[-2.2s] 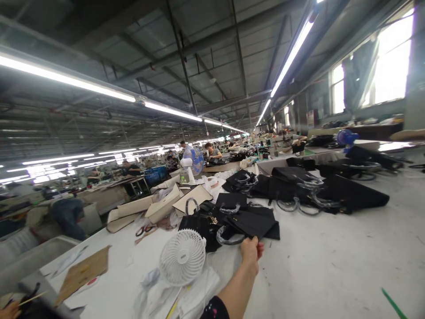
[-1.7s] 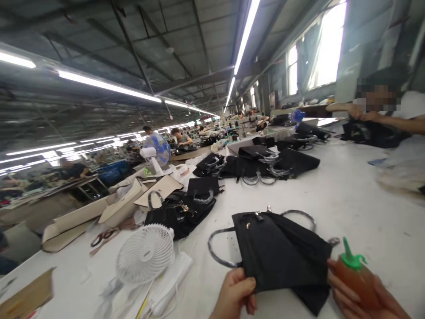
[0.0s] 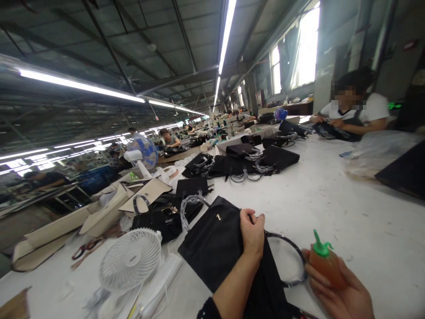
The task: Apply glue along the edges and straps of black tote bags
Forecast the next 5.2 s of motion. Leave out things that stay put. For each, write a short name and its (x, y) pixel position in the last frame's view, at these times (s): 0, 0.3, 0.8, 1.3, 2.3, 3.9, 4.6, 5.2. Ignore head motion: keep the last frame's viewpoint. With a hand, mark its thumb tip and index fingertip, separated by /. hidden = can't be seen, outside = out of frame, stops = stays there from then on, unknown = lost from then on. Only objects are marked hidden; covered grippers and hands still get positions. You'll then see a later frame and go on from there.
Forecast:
black tote bag: (226, 253) (222, 230) (237, 237) (237, 237) (246, 267) (240, 260) (243, 256) (243, 257)
amber glue bottle with green nozzle: (327, 266) (336, 271) (328, 269) (309, 288) (327, 293) (315, 300) (321, 304) (315, 290)
left hand: (260, 216)/(253, 214) (262, 229)/(253, 221) (256, 240)/(246, 217) (238, 233)/(235, 219) (276, 268)/(270, 262) (272, 283)/(275, 280) (265, 275)/(263, 269) (269, 278)/(268, 275)
right hand: (331, 258)/(316, 249) (344, 262)/(319, 248) (339, 258)/(306, 238) (318, 270)/(281, 249) (327, 278)/(312, 267) (317, 286)/(293, 270) (320, 290)/(296, 272) (320, 283)/(296, 259)

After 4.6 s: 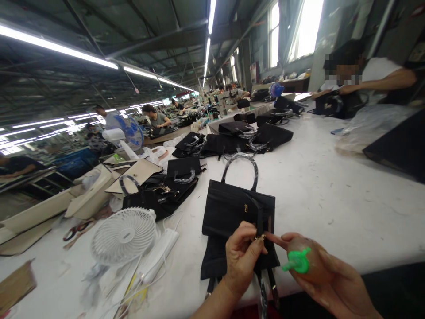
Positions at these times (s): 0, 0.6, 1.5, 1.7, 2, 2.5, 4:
black tote bag: (238, 227) (238, 228) (234, 227) (228, 224) (224, 220) (219, 218) (219, 223)
amber glue bottle with green nozzle: (309, 261) (305, 250) (279, 222) (275, 227) (295, 222) (287, 232) (276, 203)
left hand: (260, 242)/(258, 236) (262, 243)/(261, 241) (267, 232)/(251, 224) (256, 229)/(252, 224) (232, 225)/(232, 224) (217, 217)/(219, 219) (229, 222)/(226, 224)
right hand: (310, 249)/(288, 236) (311, 245)/(289, 226) (282, 212)/(274, 209) (278, 214)/(268, 210) (300, 208)/(286, 203) (290, 220)/(279, 218) (280, 192)/(271, 189)

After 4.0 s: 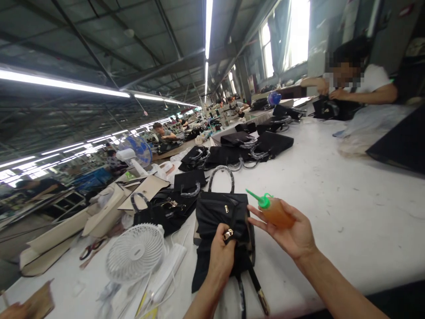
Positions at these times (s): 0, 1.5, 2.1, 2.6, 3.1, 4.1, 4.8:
black tote bag: (224, 235) (225, 260) (234, 236) (236, 216) (239, 218) (249, 218) (252, 220)
amber glue bottle with green nozzle: (277, 213) (333, 234) (339, 230) (344, 225) stops
left hand: (235, 234)/(232, 236) (189, 234)/(188, 241) (200, 203)/(199, 205) (221, 190)/(218, 195) (228, 194)/(225, 200) (248, 201)/(246, 205) (251, 198)/(249, 202)
right hand: (280, 201)/(272, 199) (324, 227)/(322, 213) unknown

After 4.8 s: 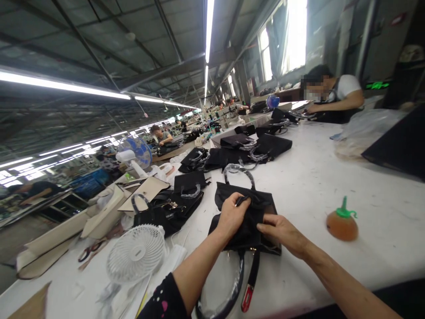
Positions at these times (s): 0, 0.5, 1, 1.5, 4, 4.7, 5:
black tote bag: (251, 222) (248, 223) (254, 223) (253, 224) (252, 225) (245, 260) (256, 272)
amber glue bottle with green nozzle: (342, 224) (342, 224) (342, 224) (342, 224) hidden (392, 262) (394, 267)
left hand: (250, 200)/(249, 204) (258, 208)/(251, 206) (266, 232)/(252, 200) (249, 203)/(247, 201) (253, 196)/(261, 192) (255, 221)/(256, 221) (269, 230)/(270, 226)
right hand: (253, 220)/(253, 227) (252, 208)/(253, 213) (245, 205)/(252, 212) (258, 200)/(256, 201) unknown

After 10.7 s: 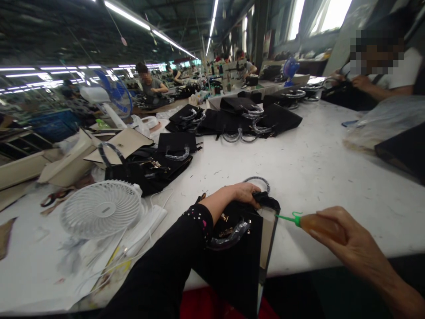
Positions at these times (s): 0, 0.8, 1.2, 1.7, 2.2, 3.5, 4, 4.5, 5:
amber glue bottle with green nozzle: (322, 228) (325, 245) (322, 252) (324, 263) (323, 257) (326, 291) (324, 286) (323, 254) (324, 299)
right hand: (311, 229)/(316, 217) (315, 245)/(316, 230) (317, 256)/(315, 240) (314, 264)/(312, 248) (317, 265)/(316, 248) (320, 298)/(316, 277) (316, 288)/(313, 268) (315, 258)/(316, 241) (317, 304)/(314, 282)

